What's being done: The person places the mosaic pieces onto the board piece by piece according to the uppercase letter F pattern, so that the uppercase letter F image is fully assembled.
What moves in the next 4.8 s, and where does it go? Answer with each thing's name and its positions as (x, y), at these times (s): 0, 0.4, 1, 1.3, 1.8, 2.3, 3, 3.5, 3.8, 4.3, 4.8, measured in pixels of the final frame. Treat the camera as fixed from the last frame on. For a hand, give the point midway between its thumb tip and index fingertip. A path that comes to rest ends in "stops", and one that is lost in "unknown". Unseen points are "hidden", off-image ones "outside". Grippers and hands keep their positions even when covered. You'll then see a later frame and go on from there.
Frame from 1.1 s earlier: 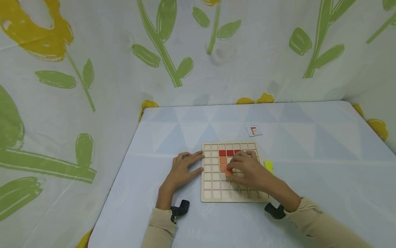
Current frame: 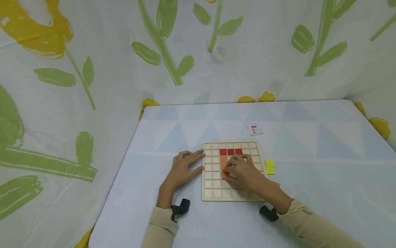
orange square tile: (277, 185) (277, 185) (277, 185) (277, 185) (277, 185) (277, 185) (276, 182) (267, 179) (259, 179) (246, 179) (235, 179)
right hand: (224, 177) (225, 178) (240, 173) (252, 173) (266, 177) (273, 185) (274, 184) (265, 182) (257, 183) (245, 183) (233, 182)

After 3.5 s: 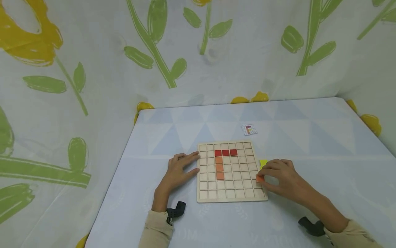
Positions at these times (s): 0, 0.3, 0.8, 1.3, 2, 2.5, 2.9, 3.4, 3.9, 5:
orange square tile: (260, 179) (252, 179) (240, 179) (229, 180) (222, 184) stops
right hand: (259, 182) (251, 183) (239, 183) (227, 183) (219, 186) (219, 187) (220, 187) (230, 179) (245, 173) (267, 164)

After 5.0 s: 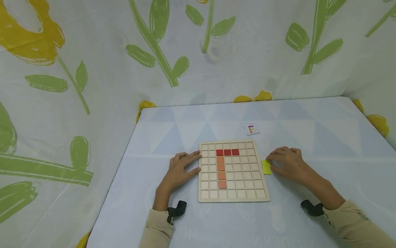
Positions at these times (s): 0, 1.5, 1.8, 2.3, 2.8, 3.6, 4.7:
yellow square tile: (266, 163) (248, 165) (240, 165) (231, 166) stops
right hand: (269, 164) (250, 168) (242, 168) (233, 168) (231, 169) (232, 169) (254, 167)

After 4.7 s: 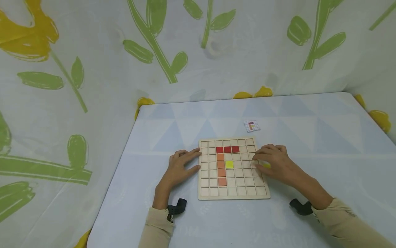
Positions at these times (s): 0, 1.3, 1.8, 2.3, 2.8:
yellow square tile: (267, 166) (267, 169) (268, 167) (262, 166) (251, 166)
right hand: (254, 165) (267, 171) (270, 169) (263, 168) (252, 169)

